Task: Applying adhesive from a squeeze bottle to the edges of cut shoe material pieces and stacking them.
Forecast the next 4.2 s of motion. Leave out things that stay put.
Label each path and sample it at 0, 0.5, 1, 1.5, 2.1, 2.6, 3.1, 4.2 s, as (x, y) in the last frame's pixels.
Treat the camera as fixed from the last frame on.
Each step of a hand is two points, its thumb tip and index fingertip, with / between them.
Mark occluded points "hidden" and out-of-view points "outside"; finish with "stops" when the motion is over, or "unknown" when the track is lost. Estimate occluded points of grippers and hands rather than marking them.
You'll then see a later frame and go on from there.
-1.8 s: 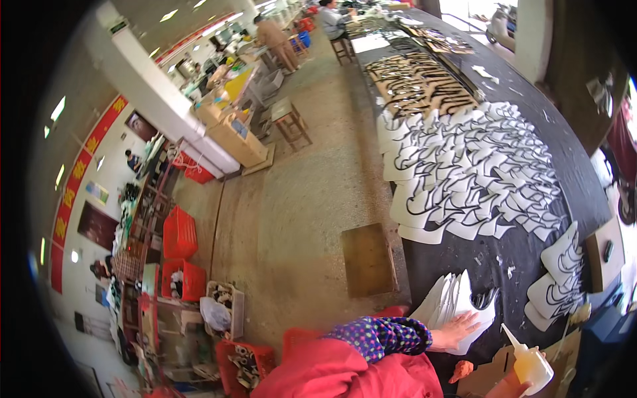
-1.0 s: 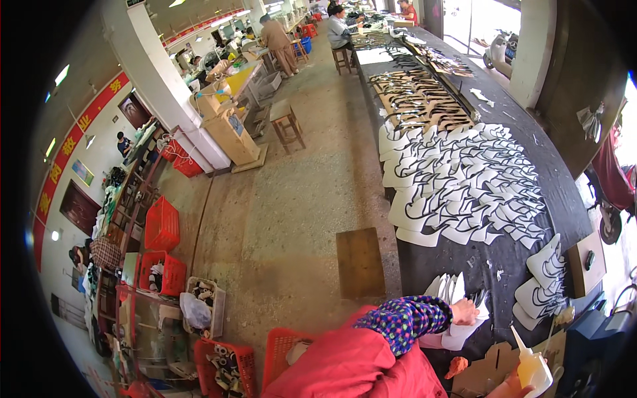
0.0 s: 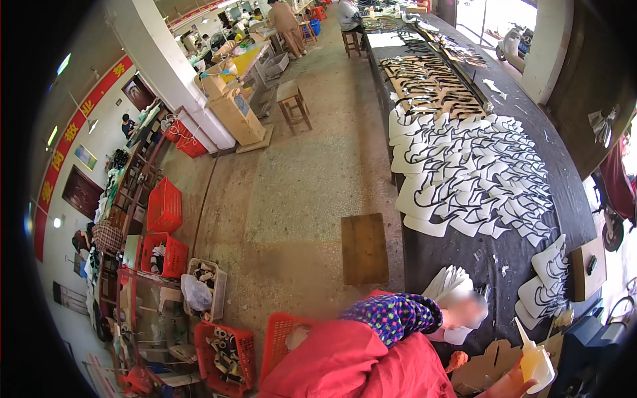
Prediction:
white shoe piece with black trim: (468, 304) (475, 297) (487, 293) (482, 310) (476, 322) (474, 327) stops
left hand: (465, 317)/(476, 309) (472, 303)/(474, 293) (490, 298)/(499, 275) (496, 312)/(503, 296) (482, 326)/(494, 311) (479, 332)/(494, 309) (480, 333)/(496, 311) (481, 334)/(498, 313)

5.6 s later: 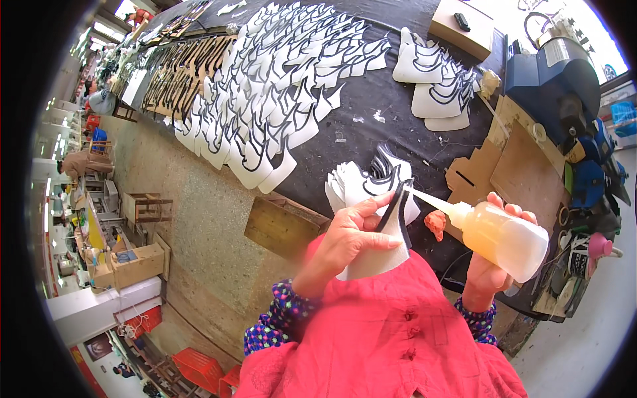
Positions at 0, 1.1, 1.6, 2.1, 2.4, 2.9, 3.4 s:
squeeze bottle of amber glue: (502, 238) (489, 205) (505, 215) (493, 212) (493, 214) (492, 215) (506, 215)
white shoe piece with black trim: (380, 254) (359, 200) (408, 47) (420, 70) (418, 73) stops
left hand: (396, 240)/(394, 193) (368, 199)/(364, 153) (431, 70)/(427, 54) (437, 86)/(437, 71) (437, 88)/(437, 68) (427, 87)/(427, 75) (389, 209)/(383, 186)
right hand: (503, 288)/(527, 210) (485, 232)/(508, 184) (510, 226)/(521, 208) (495, 218)/(510, 210) (497, 219)/(507, 212) (493, 231)/(509, 204) (514, 236)/(523, 196)

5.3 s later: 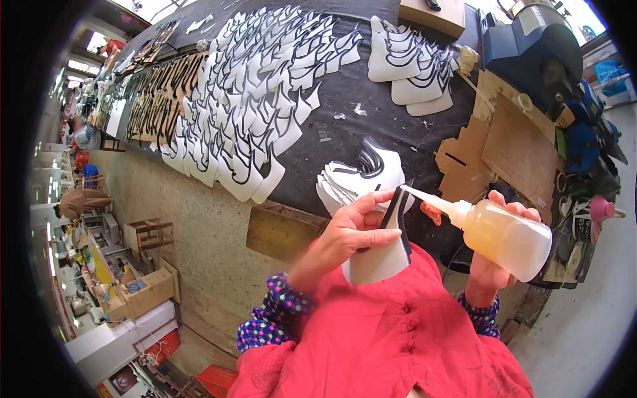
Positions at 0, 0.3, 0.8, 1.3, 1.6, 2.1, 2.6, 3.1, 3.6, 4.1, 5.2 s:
squeeze bottle of amber glue: (505, 237) (503, 237) (504, 239) (505, 234) (512, 234) (492, 206) (513, 206) (505, 215) (507, 218) (510, 236) (510, 247)
white shoe piece with black trim: (380, 254) (382, 252) (381, 250) (384, 249) (380, 245) (374, 226) (375, 78) (392, 76) stops
white shoe piece with black trim: (374, 177) (374, 177) (374, 177) (374, 177) (374, 177) (374, 177) (374, 177) (374, 177) (393, 178) (371, 195) (378, 250)
left hand: (395, 233)/(395, 194) (398, 231)/(399, 192) (396, 228)/(397, 190) (398, 227)/(400, 190) (393, 223)/(396, 189) (389, 209)/(394, 182) (396, 71)/(392, 61) (417, 81)/(413, 67) (397, 188)/(387, 161) (354, 217)/(369, 186) (386, 233)/(391, 204)
right hand: (500, 303)/(530, 211) (501, 303)/(529, 211) (502, 296)/(531, 209) (513, 274)/(530, 207) (516, 277)/(536, 206) (501, 251)/(516, 184) (515, 220)/(529, 196) (509, 226)/(522, 209) (517, 239)/(521, 201) (522, 260)/(526, 211) (518, 286)/(533, 216)

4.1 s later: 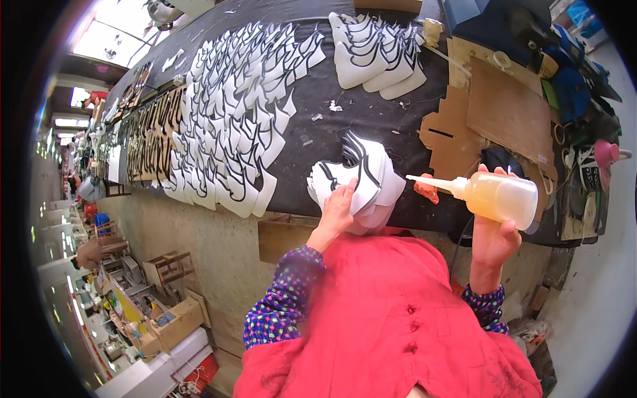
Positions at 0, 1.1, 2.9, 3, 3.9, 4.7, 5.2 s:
squeeze bottle of amber glue: (499, 199) (496, 211) (503, 208) (503, 210) (501, 206) (493, 208) (485, 206)
white shoe piece with black trim: (358, 187) (354, 240) (359, 235) (359, 235) (360, 234) (356, 236) (357, 227)
left hand: (349, 212)/(357, 179) (368, 221)/(369, 191) (384, 221)/(386, 189) (384, 221)/(386, 188) (382, 221)/(384, 189) (383, 223)/(386, 189) (384, 221)/(388, 196)
right hand: (516, 224)/(513, 170) (511, 253)/(517, 172) (515, 270)/(527, 174) (513, 272)/(525, 175) (515, 261)/(523, 173) (505, 265)/(517, 175) (498, 259)/(508, 172)

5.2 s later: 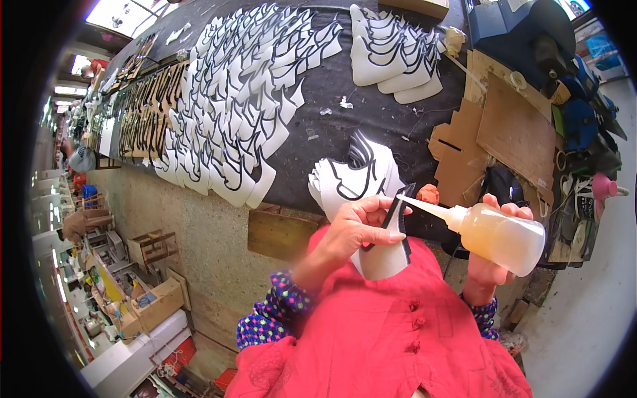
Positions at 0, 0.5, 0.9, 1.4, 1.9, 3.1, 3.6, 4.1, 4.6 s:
squeeze bottle of amber glue: (500, 239) (509, 204) (493, 212) (491, 212) (503, 206) (522, 246) (515, 244) (506, 246) (505, 247)
white shoe piece with black trim: (383, 253) (332, 135) (372, 77) (371, 80) (376, 82) stops
white shoe piece with black trim: (362, 181) (362, 181) (362, 181) (362, 181) (362, 181) (382, 252) stops
left hand: (397, 237)/(402, 212) (351, 106)/(347, 88) (404, 73)/(397, 64) (393, 80)/(387, 66) (380, 211)/(371, 178) (405, 230)/(398, 204) (404, 236)/(400, 210) stops
right hand: (504, 290)/(525, 208) (514, 225)/(527, 187) (497, 224)/(511, 201) (494, 225)/(508, 201) (512, 230)/(518, 182) (523, 307)/(547, 214) (516, 306)/(542, 211) (504, 306)/(533, 216) (501, 307)/(535, 220)

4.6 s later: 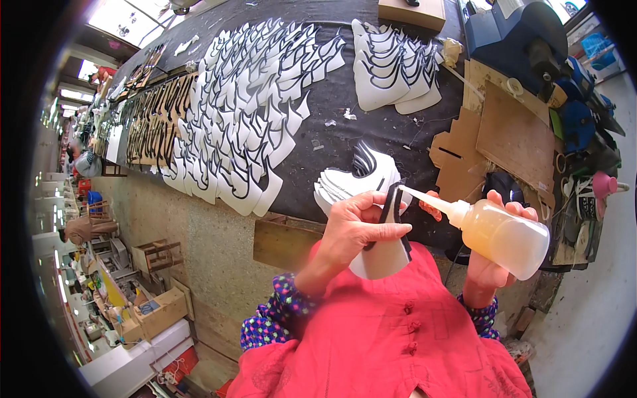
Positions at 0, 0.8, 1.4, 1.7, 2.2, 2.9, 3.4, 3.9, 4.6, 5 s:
squeeze bottle of amber glue: (503, 237) (498, 239) (521, 226) (534, 247) (526, 243) (519, 229) (510, 200) (509, 210) (509, 230) (503, 264)
white shoe piece with black trim: (384, 253) (383, 256) (383, 212) (425, 125) (436, 111) stops
white shoe piece with black trim: (366, 180) (366, 180) (366, 180) (366, 180) (366, 180) (366, 180) (366, 180) (378, 189) (368, 221) (367, 263)
left hand: (403, 229)/(398, 208) (403, 233)/(399, 211) (405, 182)/(400, 162) (445, 97)/(436, 88) (458, 95)/(451, 92) (443, 109)/(438, 98) (385, 199)/(369, 175) (379, 201)/(370, 180) (389, 211)/(389, 200) (381, 248)/(392, 203)
right hand: (503, 296)/(530, 210) (499, 298)/(525, 211) (524, 254)/(538, 207) (536, 265)/(549, 238) (534, 254)/(538, 239) (525, 239)/(531, 219) (520, 220)/(521, 180) (517, 234)/(522, 187) (514, 260)/(530, 204) (491, 326)/(532, 235)

